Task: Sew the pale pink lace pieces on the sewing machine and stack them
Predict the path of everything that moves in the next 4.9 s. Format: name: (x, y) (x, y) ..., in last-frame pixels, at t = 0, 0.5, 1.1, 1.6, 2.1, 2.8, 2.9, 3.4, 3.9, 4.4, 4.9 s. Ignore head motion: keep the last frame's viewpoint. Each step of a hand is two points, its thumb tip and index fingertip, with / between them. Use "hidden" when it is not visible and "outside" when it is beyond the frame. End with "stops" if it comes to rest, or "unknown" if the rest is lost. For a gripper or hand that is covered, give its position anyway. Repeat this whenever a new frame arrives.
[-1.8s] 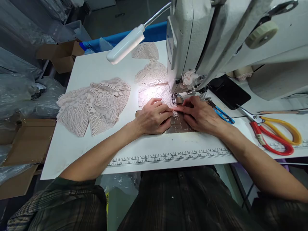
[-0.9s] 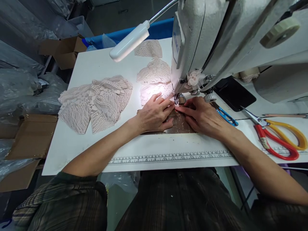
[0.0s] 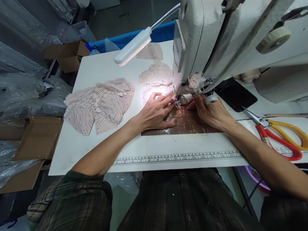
pale pink lace piece: (107, 103) (107, 103) (107, 103) (107, 103) (111, 104) (180, 155) (180, 163) (175, 127) (176, 123) (180, 121) (162, 126)
left hand: (175, 119)/(176, 107) (174, 118)/(177, 106) (165, 85)/(164, 85) (135, 99)/(133, 90) (96, 96)/(98, 97) (183, 168)/(183, 171) (180, 178)/(189, 177) (148, 125)/(157, 120) (164, 106)/(168, 108) (167, 134)/(170, 116) (162, 115)/(160, 107)
right hand: (192, 97)/(188, 109) (192, 109)/(188, 104) (193, 108)/(188, 105) (190, 116)/(185, 104) (190, 112)/(189, 104) (177, 177)/(164, 149) (185, 185)/(179, 173) (196, 124)/(199, 128) (195, 114)/(194, 114) (191, 109)/(197, 107) (167, 112)/(165, 114)

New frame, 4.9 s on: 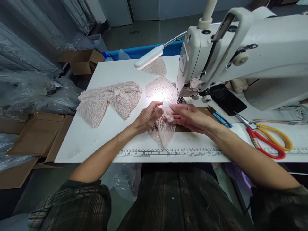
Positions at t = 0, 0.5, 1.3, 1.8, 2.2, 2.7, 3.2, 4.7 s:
left hand: (167, 111)/(164, 107) (163, 118)/(160, 108) (168, 131)/(160, 107) (158, 132)/(163, 112) (162, 140)/(159, 142) (167, 142)/(164, 142) (165, 140)/(167, 138) (172, 135)/(172, 120)
right hand: (171, 108)/(169, 112) (182, 119)/(173, 115) (181, 121)/(174, 117) (179, 119)/(172, 111) (180, 119)/(172, 112) (182, 120)/(173, 115) (185, 120)/(173, 116) (185, 126)/(174, 124)

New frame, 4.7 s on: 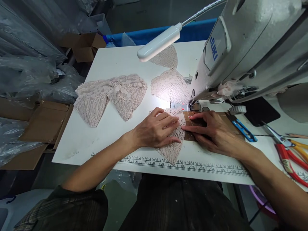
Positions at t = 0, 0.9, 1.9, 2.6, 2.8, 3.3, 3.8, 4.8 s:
pale pink lace piece: (171, 133) (176, 132) (175, 130) (176, 126) (177, 124) (176, 117) (176, 116) (174, 112)
left hand: (180, 145)/(181, 126) (189, 126)/(187, 113) (185, 120)/(191, 111) (189, 117)/(189, 113) (189, 123)/(189, 119) (187, 121)/(191, 111) (183, 109)/(184, 101) (184, 129)/(180, 132)
right hand: (195, 135)/(182, 130) (197, 129)/(186, 124) (198, 128)/(187, 123) (197, 126)/(188, 119) (197, 126)/(188, 117) (196, 125)/(188, 116) (197, 124)/(187, 116) (189, 136)/(191, 137)

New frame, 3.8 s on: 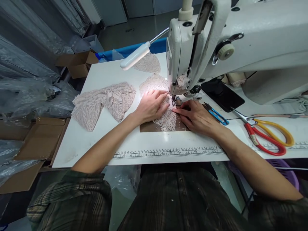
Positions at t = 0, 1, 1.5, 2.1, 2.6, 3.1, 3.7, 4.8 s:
pale pink lace piece: (163, 112) (159, 108) (159, 108) (160, 108) (160, 107) (159, 105) (158, 104) (157, 101)
left hand: (168, 106)/(168, 100) (168, 121)/(166, 125) (171, 125)/(169, 121) (169, 126)/(169, 128) (169, 128)/(169, 129) (170, 128)/(171, 126) (171, 128)/(174, 119) (172, 125)/(173, 110)
right hand: (181, 117)/(172, 111) (173, 127)/(176, 128) (173, 124)/(175, 124) (182, 117)/(172, 113) (182, 120)/(173, 119) (181, 117)/(172, 114) stops

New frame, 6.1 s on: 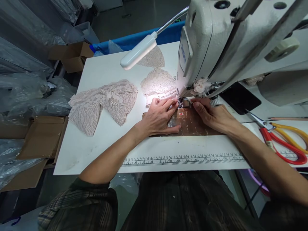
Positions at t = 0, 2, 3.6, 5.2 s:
pale pink lace piece: (158, 81) (152, 82) (155, 86) (128, 100)
pale pink lace piece: (161, 101) (163, 122) stops
left hand: (179, 127)/(180, 107) (151, 101)/(155, 94) (148, 90)/(162, 86) (129, 84)/(122, 89)

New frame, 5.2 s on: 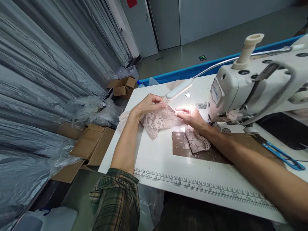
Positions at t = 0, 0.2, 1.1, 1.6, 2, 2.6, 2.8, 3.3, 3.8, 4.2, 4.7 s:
pale pink lace piece: (163, 118) (164, 117) (164, 118) (165, 118) (166, 119) (178, 95) (182, 87) stops
pale pink lace piece: (197, 139) (197, 139) (197, 139) (197, 139) (197, 139) (194, 114) (194, 109) stops
pale pink lace piece: (125, 121) (125, 121) (125, 121) (125, 121) (125, 121) (125, 121) (125, 121) (125, 121) (143, 121) (142, 124) (148, 145)
left hand: (167, 107)/(161, 110) (168, 104)/(162, 108) (169, 106)/(163, 107) (168, 103)/(165, 105) (170, 105)/(167, 108) unknown
right hand: (176, 115)/(180, 114) (178, 112)/(180, 111) (180, 110)/(183, 112) (184, 111)/(185, 113) (182, 111)/(180, 110) (218, 157)/(207, 150) (229, 153)/(218, 147) (229, 155)/(219, 149) (228, 157)/(219, 149) (228, 157)/(219, 152) (217, 161)/(206, 156)

